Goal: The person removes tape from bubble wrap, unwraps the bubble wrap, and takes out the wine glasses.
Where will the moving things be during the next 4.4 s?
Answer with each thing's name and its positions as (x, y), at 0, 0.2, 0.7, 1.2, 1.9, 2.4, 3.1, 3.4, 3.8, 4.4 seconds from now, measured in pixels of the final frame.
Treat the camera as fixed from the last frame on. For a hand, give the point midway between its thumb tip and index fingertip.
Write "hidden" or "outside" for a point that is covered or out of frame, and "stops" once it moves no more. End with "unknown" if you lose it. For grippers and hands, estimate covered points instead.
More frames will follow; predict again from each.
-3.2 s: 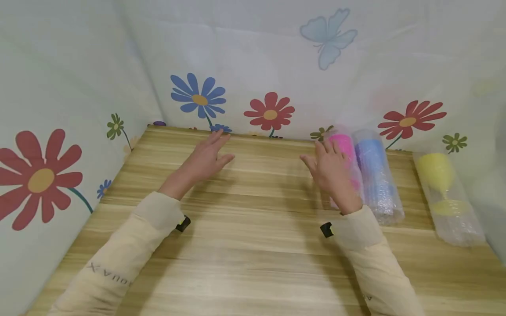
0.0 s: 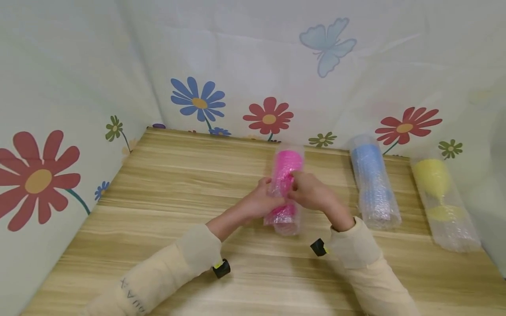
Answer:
pink plastic wine glass: (286, 184) (281, 185) (272, 187) (267, 187) (263, 186) (263, 186) (266, 188) (268, 189) stops
clear bubble wrap sheet: (285, 190) (280, 192) (272, 193) (268, 193) (265, 193) (265, 193) (265, 191) (267, 190) stops
left hand: (274, 187) (272, 189) (270, 192) (266, 196) (255, 193) (252, 191) (258, 187) stops
right hand: (283, 188) (277, 193) (265, 190) (261, 194) (265, 200) (272, 204) (267, 205) (264, 202) (268, 196) (270, 194)

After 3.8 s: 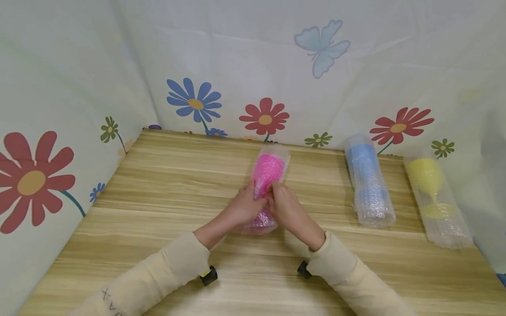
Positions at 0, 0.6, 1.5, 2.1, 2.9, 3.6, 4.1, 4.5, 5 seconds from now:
right hand: (264, 195) (266, 194) (270, 195) (267, 194) (270, 193) (273, 187) (278, 185) (286, 187) (301, 187)

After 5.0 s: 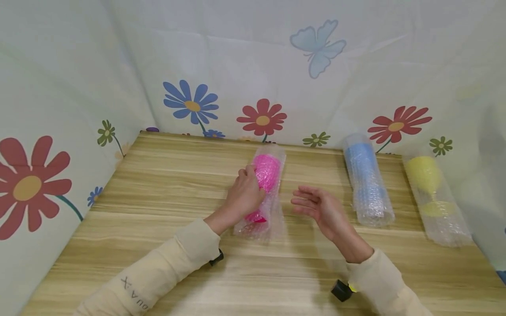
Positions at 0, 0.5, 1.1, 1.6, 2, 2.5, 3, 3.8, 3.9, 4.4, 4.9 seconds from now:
pink plastic wine glass: (263, 187) (263, 187) (264, 186) (261, 193) (260, 198) (260, 200) (259, 205) (261, 207) stops
clear bubble wrap sheet: (263, 194) (263, 195) (264, 195) (263, 200) (264, 207) (264, 211) (264, 216) (267, 220) stops
left hand: (254, 180) (254, 180) (258, 176) (259, 169) (256, 172) (258, 175) (256, 180) (259, 180) stops
right hand: (299, 187) (285, 177) (276, 183) (278, 188) (275, 191) (273, 183) (270, 182) (270, 182) (271, 181) (270, 180) (266, 177)

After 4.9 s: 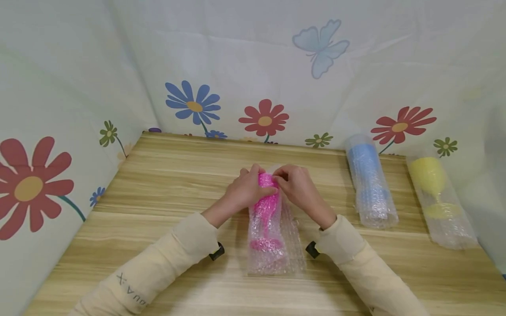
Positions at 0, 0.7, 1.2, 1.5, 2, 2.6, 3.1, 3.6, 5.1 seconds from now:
pink plastic wine glass: (266, 209) (267, 209) (267, 209) (267, 209) (264, 209) (257, 210) (254, 209) stops
clear bubble wrap sheet: (272, 223) (272, 223) (273, 223) (273, 223) (271, 222) (262, 220) (258, 219) (264, 221) (265, 222)
left hand: (264, 181) (266, 182) (267, 181) (266, 181) (263, 180) (255, 183) (255, 187) (254, 188) (261, 193)
right hand: (268, 178) (266, 176) (273, 175) (276, 176) (278, 173) (273, 170) (273, 170) (280, 179) (273, 220)

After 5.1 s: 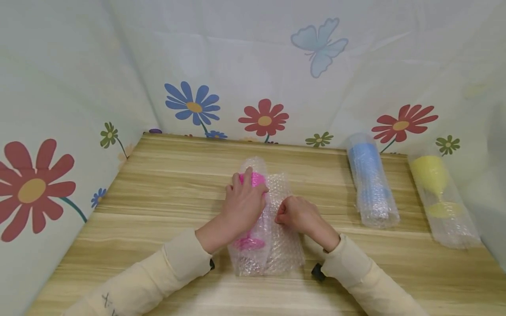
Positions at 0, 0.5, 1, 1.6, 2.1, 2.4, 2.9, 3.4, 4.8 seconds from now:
pink plastic wine glass: (250, 209) (245, 208) (239, 208) (230, 206) (228, 205) (226, 205) (224, 206) (223, 205) (213, 207)
clear bubble wrap sheet: (265, 222) (262, 221) (258, 221) (253, 221) (253, 220) (251, 220) (249, 220) (249, 221) (240, 222)
left hand: (261, 193) (256, 198) (247, 194) (234, 192) (228, 192) (226, 193) (223, 191) (221, 192) (201, 188)
right hand: (273, 219) (273, 219) (273, 220) (273, 217) (275, 211) (265, 215) (254, 207) (246, 212) (218, 195)

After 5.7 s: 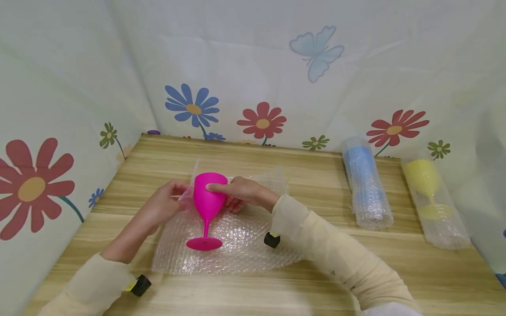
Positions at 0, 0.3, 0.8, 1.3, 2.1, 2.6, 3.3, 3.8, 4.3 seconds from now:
pink plastic wine glass: (209, 207) (208, 207) (208, 208) (208, 208) (206, 208) (206, 210) (220, 190) (241, 164) (281, 139)
left hand: (187, 196) (180, 198) (171, 201) (175, 210) (175, 221) stops
right hand: (213, 196) (213, 196) (214, 196) (214, 196) (205, 194) (203, 194) (212, 170) (234, 147) (272, 124)

